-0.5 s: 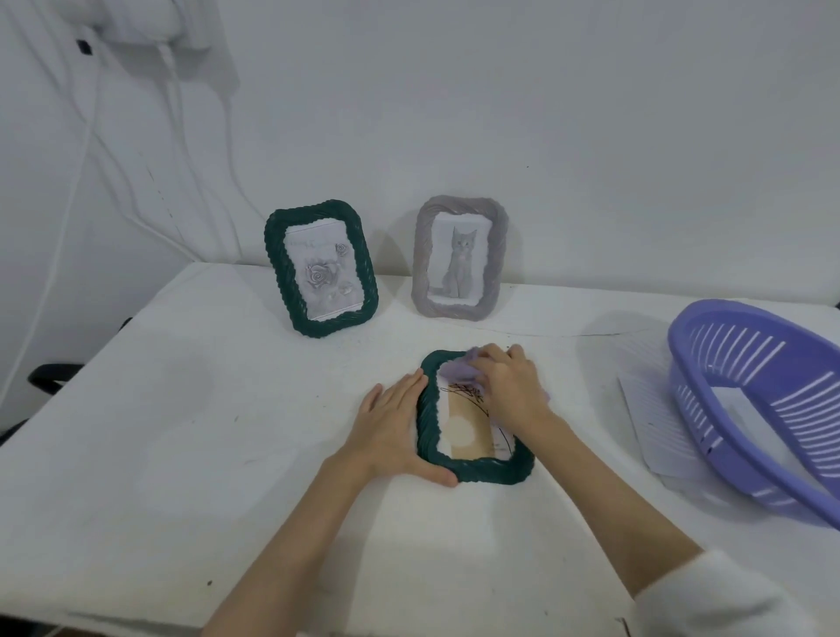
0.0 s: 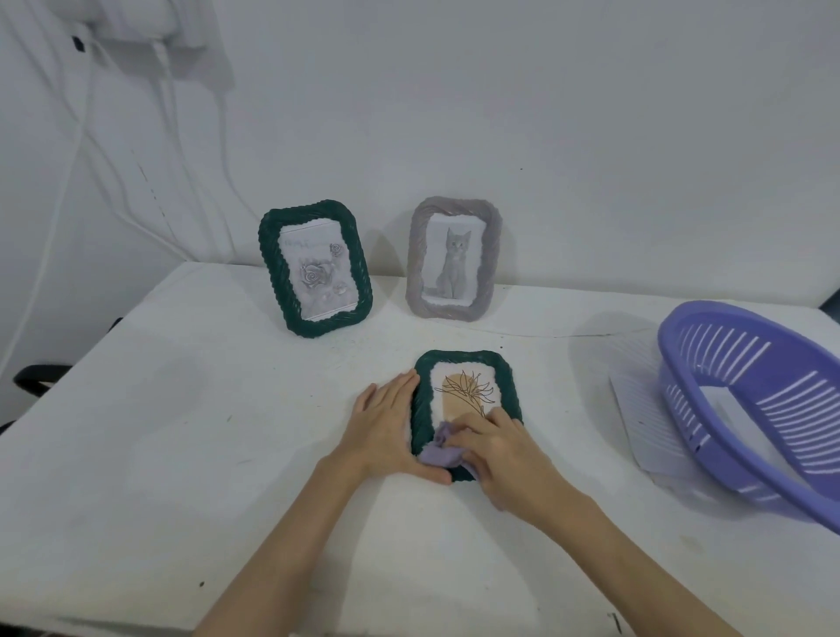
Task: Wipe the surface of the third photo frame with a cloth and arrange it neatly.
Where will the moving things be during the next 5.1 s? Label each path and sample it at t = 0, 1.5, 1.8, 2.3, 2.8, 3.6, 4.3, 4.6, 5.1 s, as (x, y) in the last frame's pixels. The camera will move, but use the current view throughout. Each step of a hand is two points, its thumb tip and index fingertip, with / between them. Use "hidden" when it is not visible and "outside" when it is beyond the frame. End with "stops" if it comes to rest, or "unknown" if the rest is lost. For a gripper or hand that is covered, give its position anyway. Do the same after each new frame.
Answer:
green photo frame with orange flower print: (467, 414) (467, 414) (467, 414) (467, 415) (478, 418) (507, 380) (552, 348) (584, 295) (588, 289)
purple cloth: (444, 449) (517, 487) (482, 433) (333, 433) (323, 420) stops
left hand: (453, 477)/(417, 366) (449, 470)/(414, 369) (480, 407)/(456, 370) (355, 429)/(344, 390) (463, 430)/(427, 390) (475, 399)/(458, 329) (516, 374)/(515, 285) (540, 320)/(560, 234) (544, 310)/(561, 241)
right hand: (459, 450)/(439, 437) (510, 473)/(482, 443) (489, 427)/(487, 383) (493, 436)/(510, 391) (494, 433)/(504, 403) (524, 403)/(587, 328) (557, 363)/(619, 289) (587, 316)/(650, 255) (590, 305)/(647, 253)

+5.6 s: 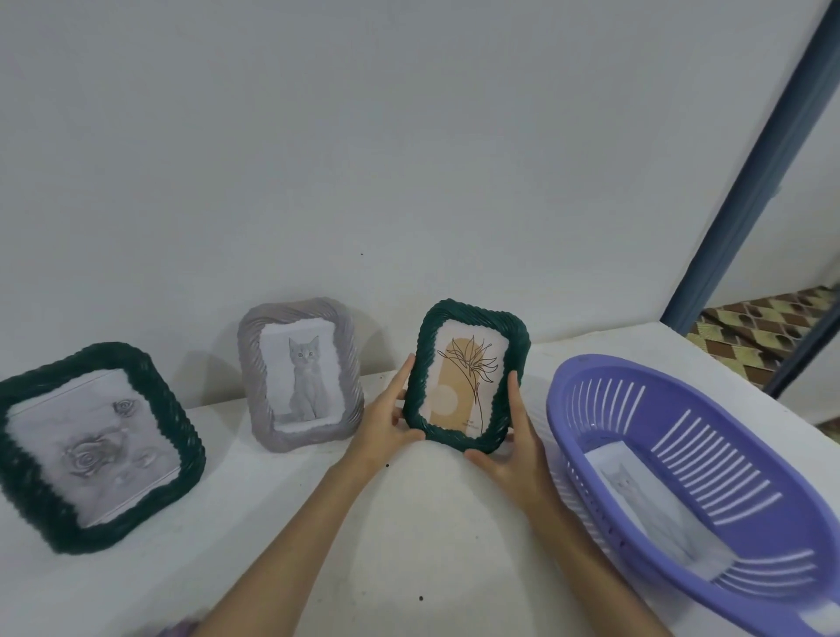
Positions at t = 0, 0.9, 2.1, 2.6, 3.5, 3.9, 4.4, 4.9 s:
paper prints with gray cat picture: (570, 529) (570, 529) (552, 511) (488, 507) (456, 494) (533, 481) (689, 448) (670, 474)
purple plastic basket: (692, 489) (693, 485) (711, 447) (713, 459) stops
left hand: (427, 434)/(412, 352) (535, 499)/(514, 446) (563, 516)/(551, 457) (394, 470)/(444, 467) (438, 500)/(449, 487) (491, 501)/(497, 433) (670, 470)/(637, 399) (636, 443)/(595, 377)
right hand: (459, 447)/(510, 371) (589, 518)/(584, 458) (632, 494)/(619, 433) (497, 565)/(551, 441) (490, 513)/(487, 495) (559, 477)/(537, 428) (697, 433)/(658, 386) (720, 422)/(715, 369)

